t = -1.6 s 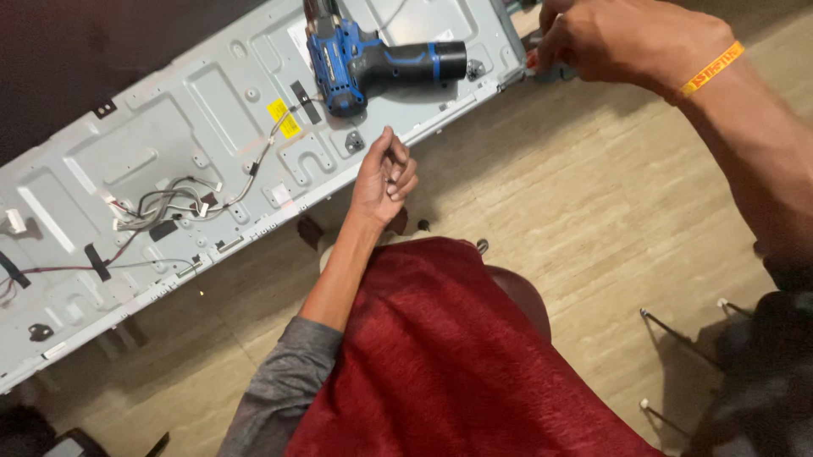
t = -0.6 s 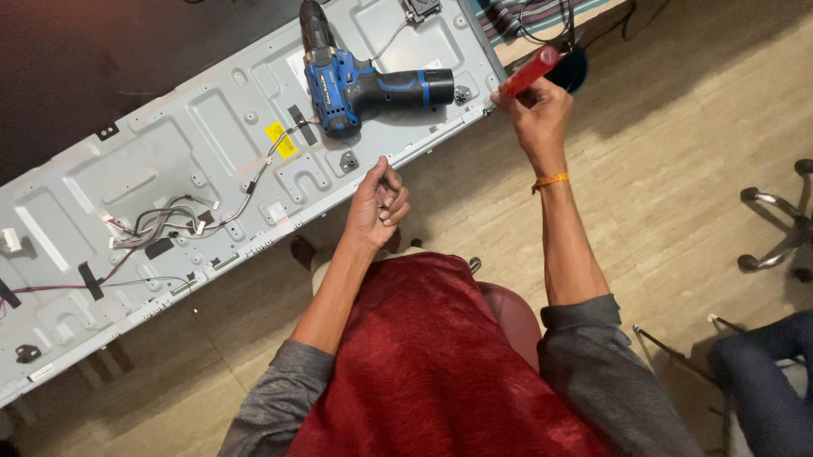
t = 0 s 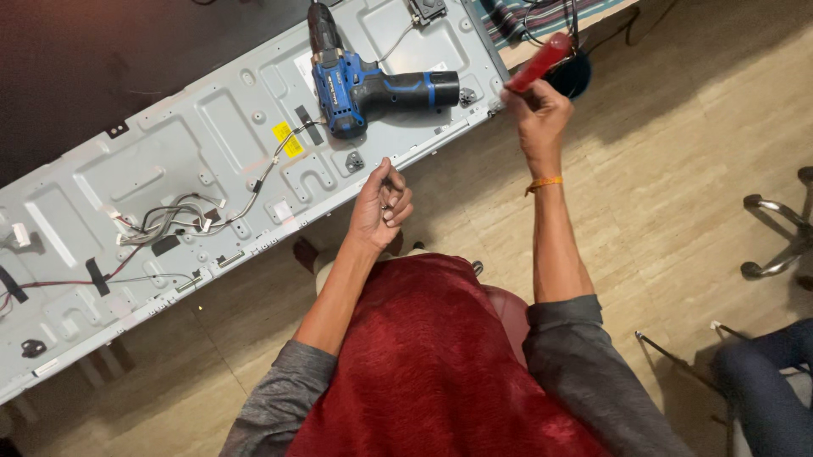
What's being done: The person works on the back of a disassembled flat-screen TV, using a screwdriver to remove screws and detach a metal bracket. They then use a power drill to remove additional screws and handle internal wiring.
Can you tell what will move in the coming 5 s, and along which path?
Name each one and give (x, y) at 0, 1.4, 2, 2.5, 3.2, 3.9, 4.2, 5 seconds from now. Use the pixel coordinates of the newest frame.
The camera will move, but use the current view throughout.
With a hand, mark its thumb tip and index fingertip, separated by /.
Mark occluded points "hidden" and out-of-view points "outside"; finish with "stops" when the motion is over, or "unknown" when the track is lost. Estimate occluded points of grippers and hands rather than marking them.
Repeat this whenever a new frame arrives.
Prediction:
red-handled screwdriver: (517, 84) (509, 75) (519, 74) (527, 74) (525, 71) (529, 67) (531, 64) (514, 77)
left hand: (382, 161)/(395, 186) (389, 165)/(402, 187) (379, 168)/(394, 189) (375, 170)/(390, 191) (373, 176)/(388, 196) stops
right hand: (503, 92)/(507, 84) (494, 85)/(506, 82) (507, 84)/(502, 78) (502, 82)/(515, 81) (504, 79)/(505, 65) (506, 70)/(520, 56) (526, 50)/(554, 20) (510, 70)/(541, 52)

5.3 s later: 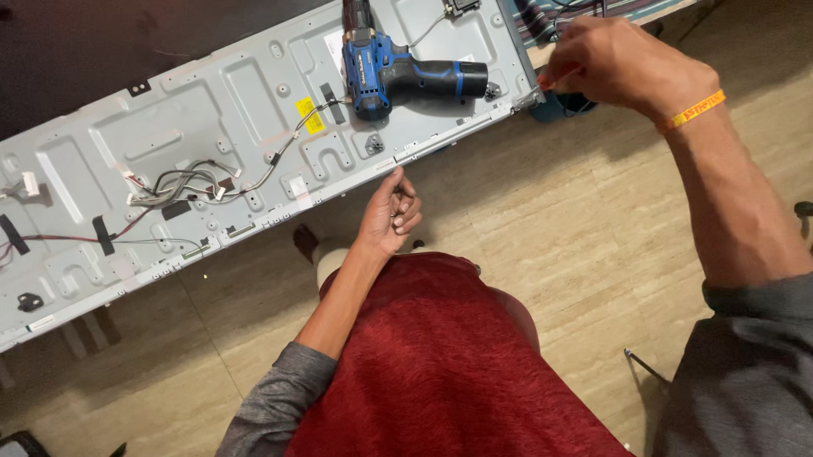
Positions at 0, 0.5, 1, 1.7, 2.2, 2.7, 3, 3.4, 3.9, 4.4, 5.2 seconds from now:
red-handled screwdriver: (549, 81) (547, 82) (547, 83) (570, 72) (562, 86) (575, 89) (600, 100) (582, 105) (581, 100) (570, 91) (517, 148)
small screws: hidden hidden hidden hidden hidden hidden (418, 223) (423, 219) (420, 221) (421, 219) (408, 204)
left hand: (396, 169)/(406, 192) (396, 170)/(406, 193) (399, 168)/(409, 192) (400, 175)/(410, 197) (408, 178)/(417, 200) (410, 171)/(423, 192) (423, 172)/(442, 184) (430, 172)/(451, 178) (429, 173)/(451, 181) (428, 174)/(450, 181) (420, 159)/(436, 150)
right hand: (550, 79)/(550, 61) (549, 66)/(560, 59) (557, 77)/(572, 76) (552, 81)/(569, 59) (538, 96)/(553, 83) (546, 98)/(557, 82) (567, 106)/(599, 81) (559, 109)/(591, 85) (560, 107)/(588, 81) (547, 100)/(568, 74) (485, 158)/(509, 130)

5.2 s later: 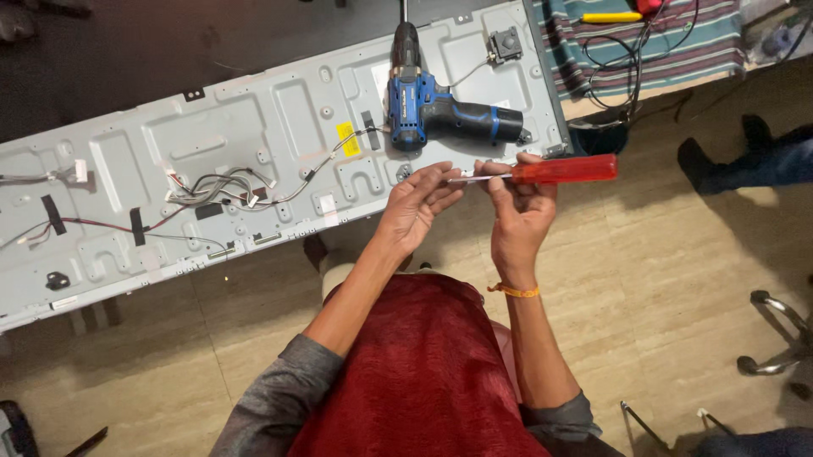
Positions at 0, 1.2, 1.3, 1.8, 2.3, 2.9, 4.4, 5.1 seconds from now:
red-handled screwdriver: (527, 173) (130, 210) (69, 224) outside outside outside outside outside
left hand: (433, 171)/(448, 165) outside outside outside outside outside outside (42, 301)/(31, 294)
right hand: (496, 178)/(522, 155) (121, 228)/(126, 196) (61, 243)/(65, 211) outside outside outside outside (185, 280)/(188, 266)

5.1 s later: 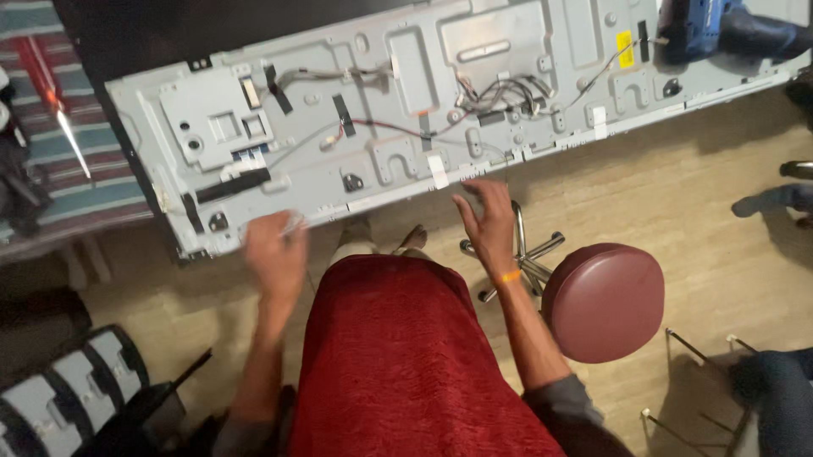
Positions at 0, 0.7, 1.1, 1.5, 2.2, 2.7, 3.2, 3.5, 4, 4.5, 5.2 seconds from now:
strip of white tape: (437, 171) (441, 151) (434, 148) (439, 153) (434, 150) (442, 147) (453, 157) (445, 151) (442, 151) (446, 158) (446, 158)
left hand: (301, 220)/(288, 213) (428, 201)/(422, 190) (423, 198)/(422, 181) (421, 198)/(421, 183) (418, 195)/(420, 179) (418, 195)/(420, 178) (419, 198)/(421, 181) (419, 199)/(422, 181) (419, 201)/(419, 185) (424, 216)/(416, 207) (282, 201)/(285, 199)
right hand: (457, 198)/(467, 184) (455, 185)/(456, 179) (445, 174)/(451, 166) (444, 156)/(451, 150) (452, 169)/(446, 165) (444, 134)/(446, 136) (460, 158)/(466, 149) (437, 176)/(449, 171) (456, 155)/(454, 166) (487, 224)/(489, 232) (482, 151)/(478, 153)

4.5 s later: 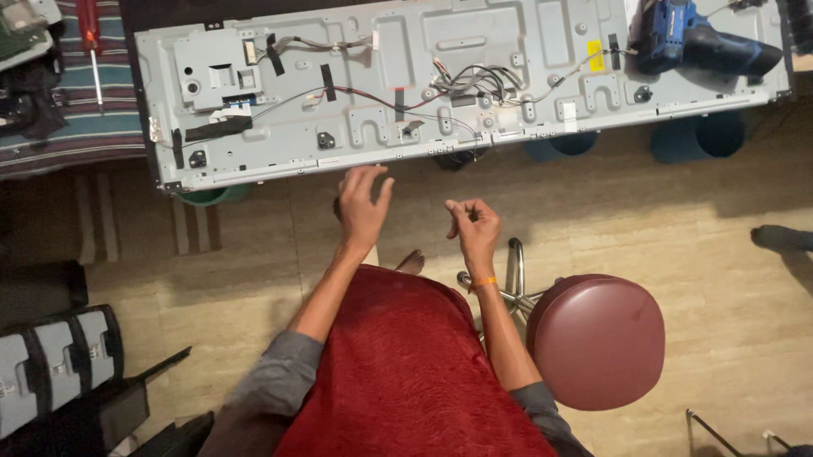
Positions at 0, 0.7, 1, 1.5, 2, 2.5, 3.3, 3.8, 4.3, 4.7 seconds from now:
long thin metal bracket: (335, 163) (348, 162) (346, 164) (344, 163) (342, 169) (337, 168) (316, 169) (310, 168) (303, 165) (313, 163)
left hand: (388, 182)/(381, 170) (266, 166)/(271, 169) (270, 166)/(278, 171) (275, 162)/(282, 167) (279, 165)/(282, 167) (227, 191)/(237, 193) (220, 188)/(207, 183) (223, 190)/(214, 170) stops
right hand: (452, 201)/(455, 212) (461, 142)/(459, 147) (464, 146)/(461, 146) (358, 178)/(345, 156) (351, 176)/(345, 161) (272, 194)/(254, 171) (233, 190)/(217, 169) (258, 185)/(250, 166) (294, 181)/(290, 158) (364, 163)/(358, 143)

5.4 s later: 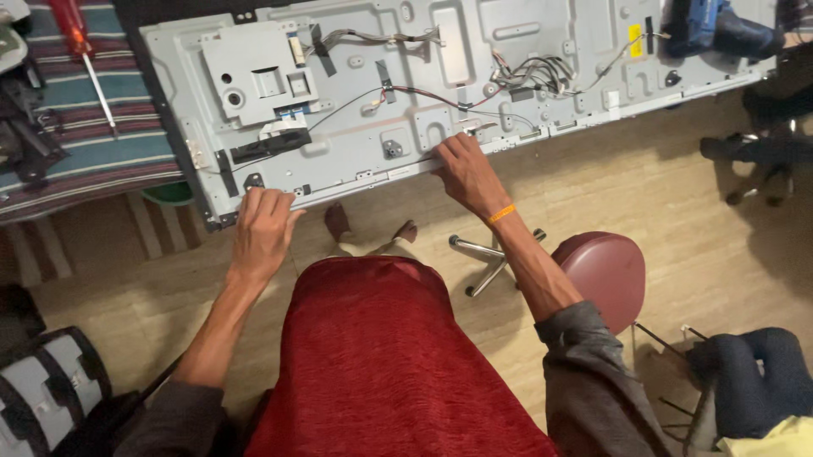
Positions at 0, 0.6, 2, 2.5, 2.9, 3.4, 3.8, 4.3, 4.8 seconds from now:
long thin metal bracket: (396, 174) (402, 174) (434, 182) (435, 182) (403, 177) (393, 182) (389, 185) (380, 187) (324, 166)
left hand: (301, 215)/(293, 197) (335, 216)/(319, 195) (479, 172)/(484, 161) (479, 176)/(484, 160) (340, 201)/(330, 207) (320, 188)/(319, 199) (321, 190)/(320, 199) (285, 219)/(303, 198) (272, 188)/(281, 174)
right hand: (436, 172)/(436, 154) (496, 159)/(503, 136) (510, 167)/(519, 149) (521, 175)/(538, 157) (511, 158)/(510, 162) (505, 153)/(500, 152) (508, 154)/(504, 155) (433, 211)/(438, 195) (349, 176)/(339, 165)

